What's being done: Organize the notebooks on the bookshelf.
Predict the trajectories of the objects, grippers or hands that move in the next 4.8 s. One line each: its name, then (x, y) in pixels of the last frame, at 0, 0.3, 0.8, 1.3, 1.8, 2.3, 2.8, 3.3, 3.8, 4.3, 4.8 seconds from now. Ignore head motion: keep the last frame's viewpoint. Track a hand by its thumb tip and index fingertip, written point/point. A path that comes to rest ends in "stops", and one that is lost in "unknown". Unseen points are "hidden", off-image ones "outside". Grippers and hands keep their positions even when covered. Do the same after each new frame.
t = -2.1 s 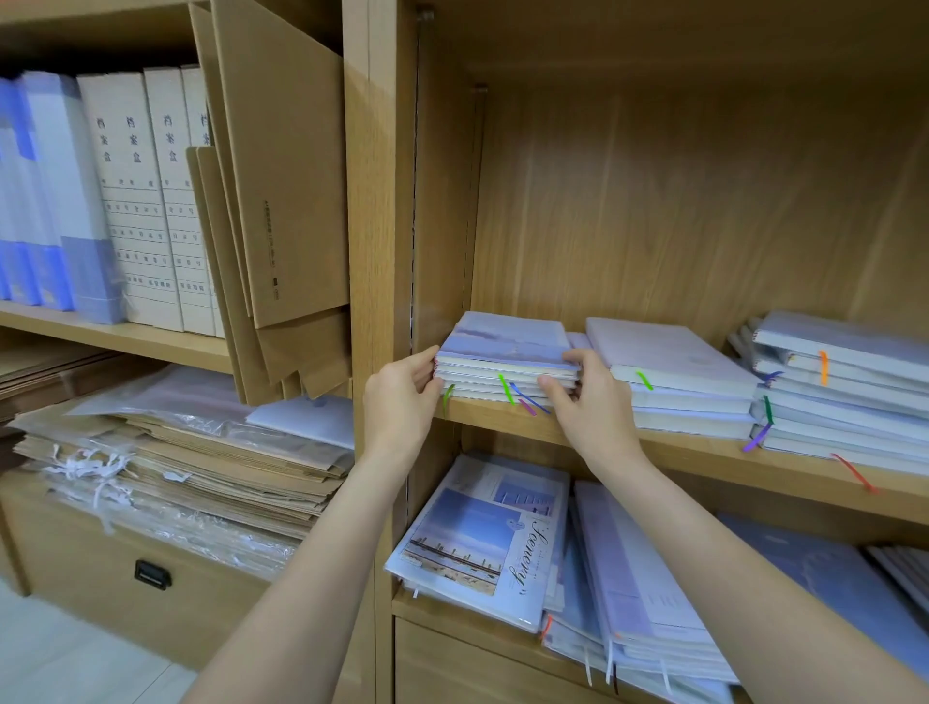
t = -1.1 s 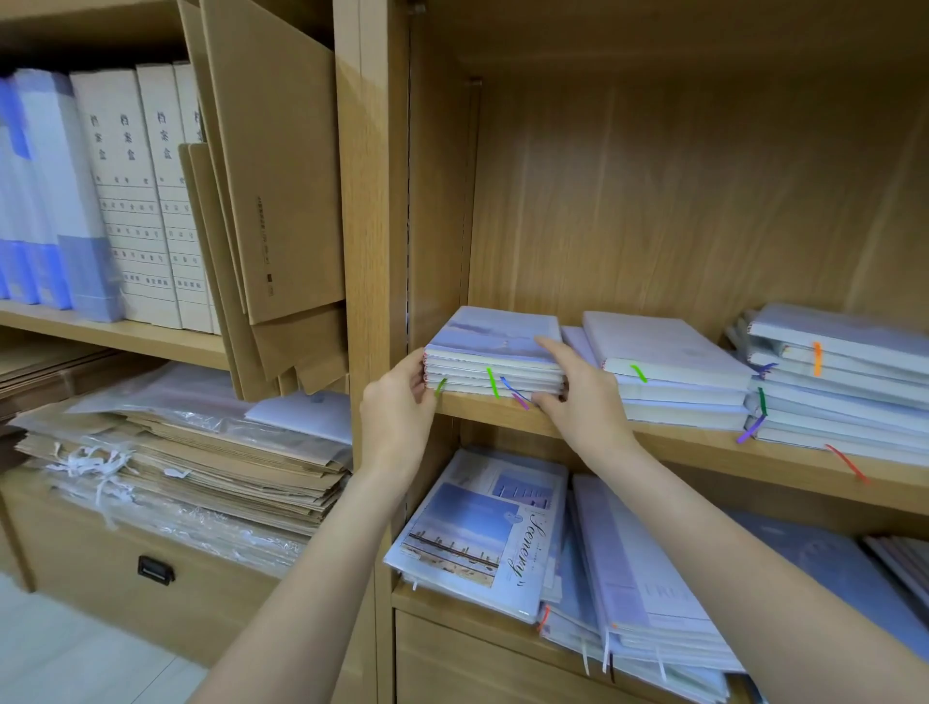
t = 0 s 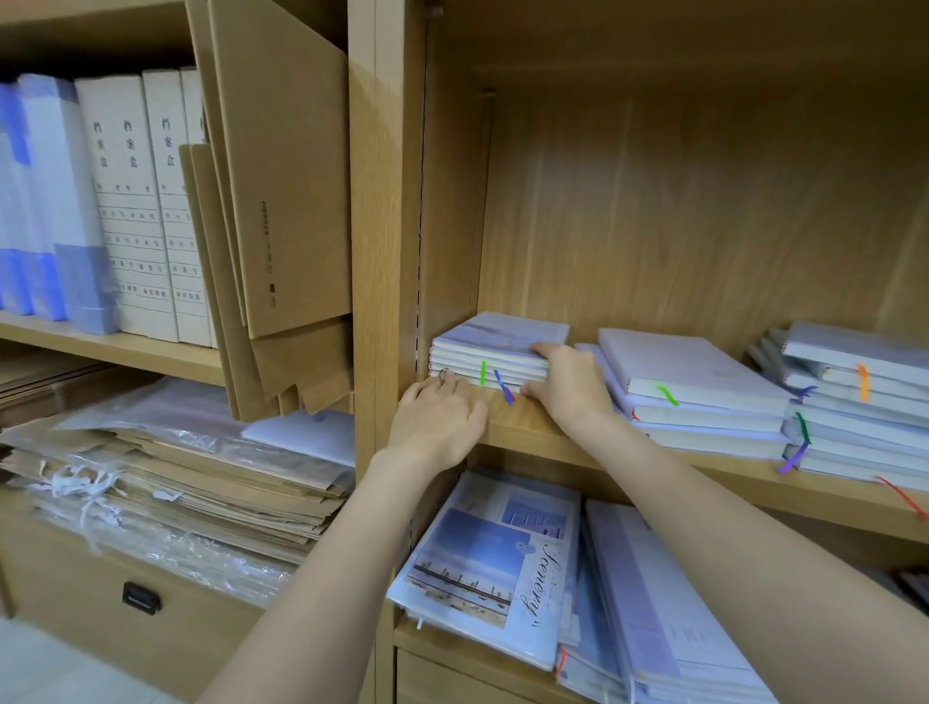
stack of thick pale lilac notebooks: (690, 389) (690, 389) (690, 389) (690, 389) (690, 389) (690, 389) (690, 389) (683, 388) (662, 383) (652, 381) (648, 374)
left hand: (478, 391)/(466, 372) (484, 389)/(466, 368) (486, 395)/(484, 377) (484, 396)/(492, 377) (484, 396)/(491, 373) (484, 396)/(491, 374) (483, 398)/(490, 375) (666, 420)/(619, 360) (607, 414)/(590, 364) (605, 412)/(577, 356) (604, 406)/(589, 391)
right hand: (521, 382)/(531, 346) (522, 379)/(534, 341) (568, 406)/(550, 360) (548, 369)/(551, 352) (551, 363)/(551, 355) (555, 394)/(555, 354) (551, 392)/(547, 369) (768, 419)/(760, 381) (704, 432)/(734, 374) (680, 429)/(718, 373) (677, 413)/(702, 376)

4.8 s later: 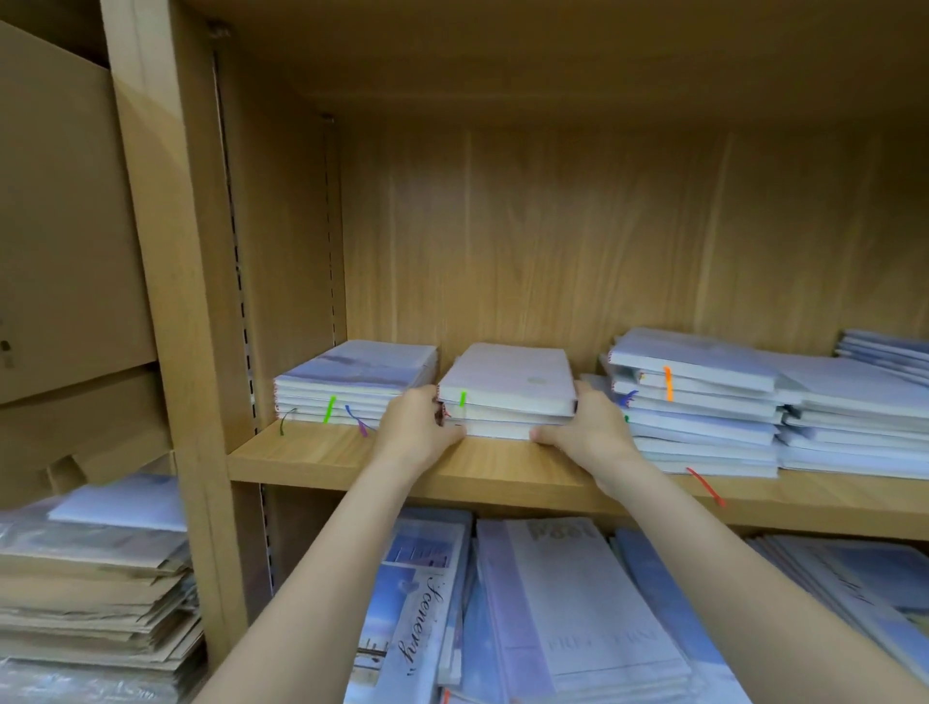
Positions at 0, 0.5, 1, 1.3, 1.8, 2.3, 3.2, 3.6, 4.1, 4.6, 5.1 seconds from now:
tall notebook stack with orange ribbon: (694, 401) (694, 401) (694, 401) (694, 401) (694, 401) (694, 401) (694, 401) (694, 401) (680, 399) stops
left hand: (460, 429)/(448, 416) (436, 426)/(441, 383) (436, 433)/(455, 383) (456, 431)/(450, 378) (474, 430)/(458, 372) (461, 428)/(456, 396) (434, 412)/(441, 365) (442, 417)/(450, 369) (630, 389)/(600, 345) (613, 377)/(632, 362) (626, 411)/(643, 367)
right hand: (526, 429)/(548, 389) (550, 400)/(548, 376) (532, 422)/(551, 391) (542, 426)/(559, 389) (542, 428)/(559, 389) (538, 425)/(564, 392) (559, 393)/(562, 372) (562, 407)/(566, 376) (760, 387)/(770, 356) (758, 380)/(767, 357) (771, 372)/(769, 355)

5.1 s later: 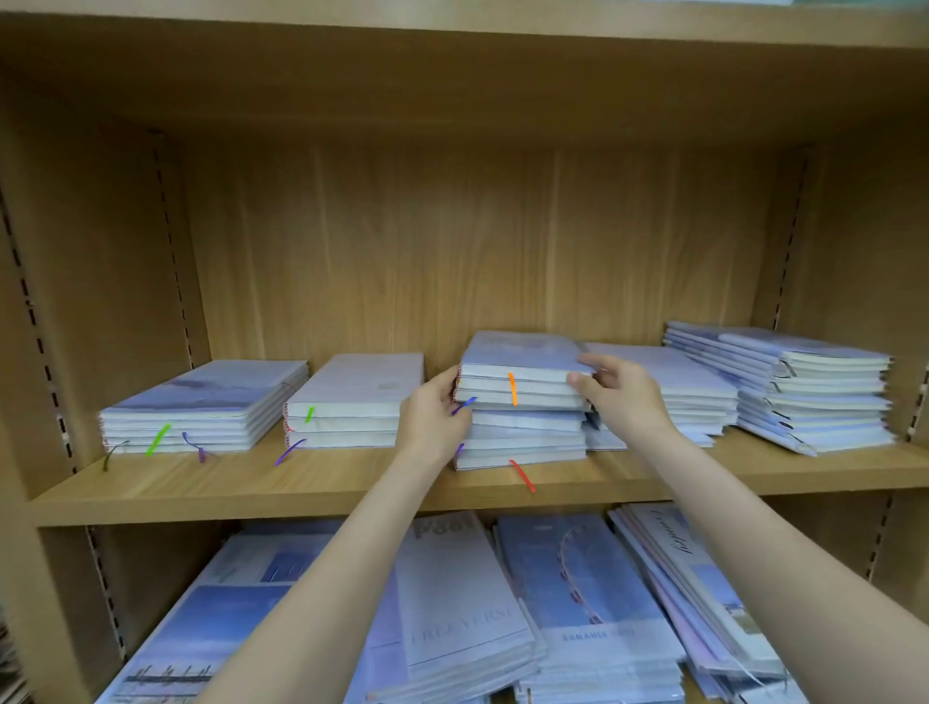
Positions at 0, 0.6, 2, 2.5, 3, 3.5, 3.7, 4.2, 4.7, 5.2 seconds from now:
left hand: (458, 413)/(474, 371) (494, 418)/(470, 380) (462, 459)/(457, 401) (471, 456)/(469, 395) (459, 435)/(448, 404) (456, 455)/(446, 403) (454, 453)/(447, 402) (467, 414)/(449, 388) (463, 430)/(445, 394) (469, 437)/(447, 389)
right hand: (571, 368)/(578, 352) (544, 411)/(580, 356) (557, 452)/(579, 360) (555, 447)/(576, 366) (540, 424)/(574, 364) (545, 446)/(577, 362) (545, 446)/(576, 362) (553, 403)/(571, 359) (553, 405)/(555, 416) (551, 428)/(562, 403)

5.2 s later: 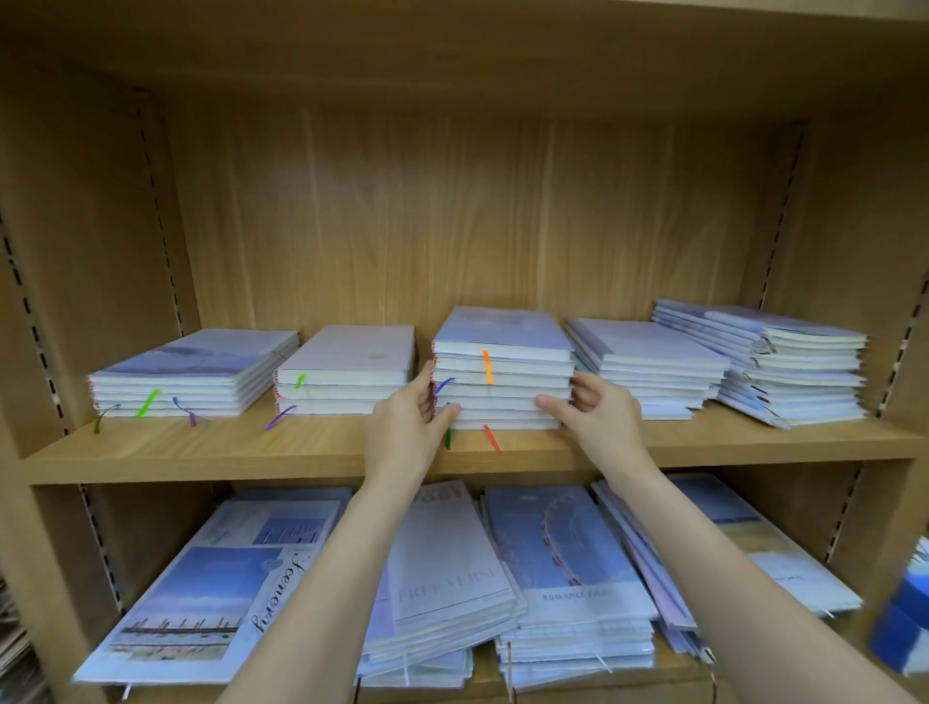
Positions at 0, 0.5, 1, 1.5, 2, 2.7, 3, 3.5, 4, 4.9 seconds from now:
left hand: (456, 406)/(436, 359) (455, 414)/(444, 362) (461, 410)/(442, 352) (459, 399)/(440, 341) (455, 387)/(437, 343) (461, 412)/(437, 334) (438, 439)/(433, 360) (424, 418)/(433, 391) (422, 401)/(438, 368) (439, 402)/(432, 333)
right hand: (535, 397)/(548, 375) (522, 402)/(541, 374) (521, 402)/(538, 371) (541, 369)/(555, 343) (540, 366)/(550, 335) (545, 368)/(563, 323) (535, 424)/(568, 336) (537, 415)/(560, 338) (527, 398)/(557, 333) (533, 397)/(546, 315)

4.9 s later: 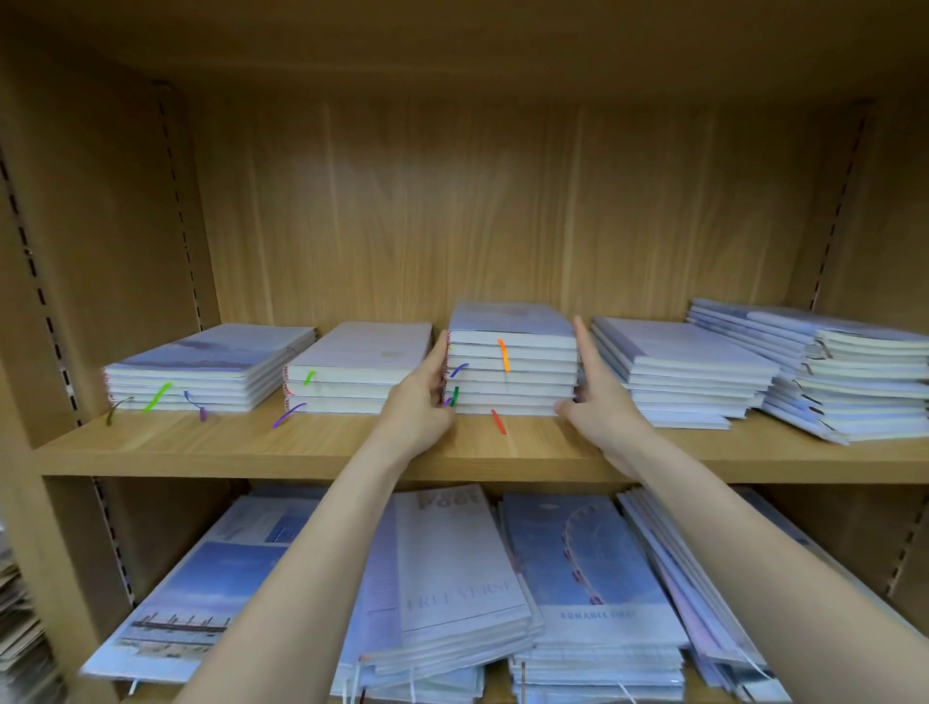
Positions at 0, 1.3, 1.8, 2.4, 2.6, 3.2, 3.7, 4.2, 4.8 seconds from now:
left hand: (453, 404)/(447, 330) (603, 418)/(602, 379) (592, 411)/(590, 361) (632, 426)/(604, 388) (627, 424)/(591, 391) (601, 416)/(594, 385) (610, 419)/(596, 372) (617, 421)/(607, 368) (606, 423)/(602, 367)
right hand: (554, 401)/(570, 313) (755, 403)/(750, 342) (677, 415)/(738, 340) (688, 423)/(746, 329) (691, 423)/(730, 347) (694, 426)/(729, 351) (694, 412)/(738, 346) (702, 416)/(738, 352) (706, 409)/(719, 365)

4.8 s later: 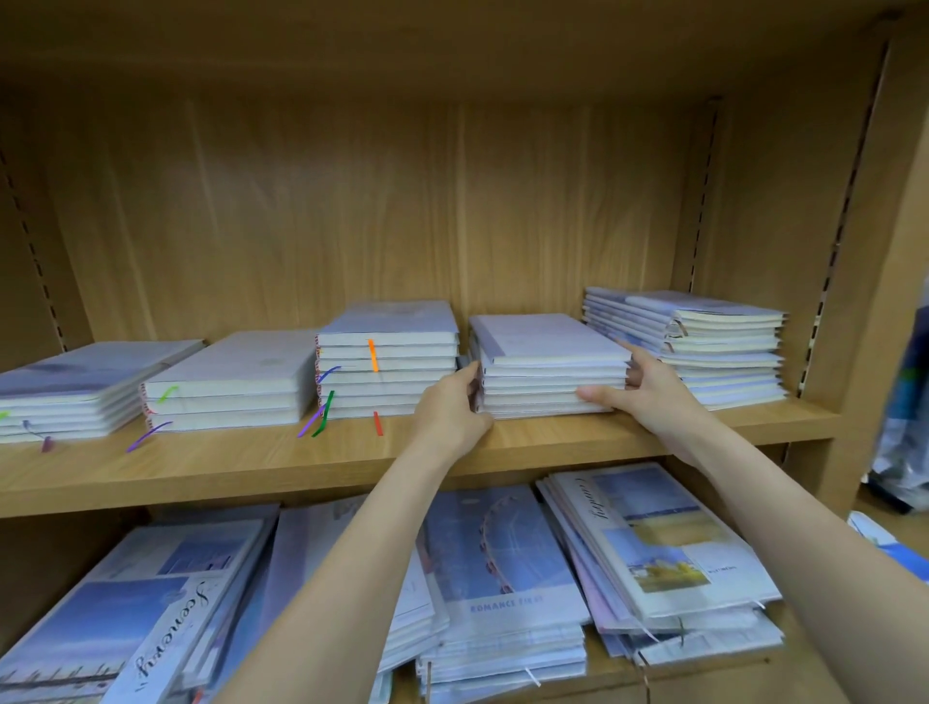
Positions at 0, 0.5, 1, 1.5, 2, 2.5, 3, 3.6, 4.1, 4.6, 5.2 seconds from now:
left hand: (488, 414)/(485, 359) (493, 412)/(485, 367) (485, 400)/(476, 356) (481, 405)/(470, 342) (486, 407)/(476, 344) (487, 401)/(473, 346) (493, 406)/(477, 345) (489, 396)/(474, 352) (484, 391)/(471, 342) (479, 398)/(473, 345) (469, 419)/(482, 385)
right hand: (577, 393)/(594, 349) (569, 388)/(588, 348) (587, 357)/(604, 327) (583, 365)/(593, 330) (583, 372)/(602, 341) (589, 368)/(605, 343) (578, 375)/(602, 341) (585, 371)/(609, 330) (587, 374)/(596, 339) (585, 375)/(587, 343) (579, 403)/(584, 335)

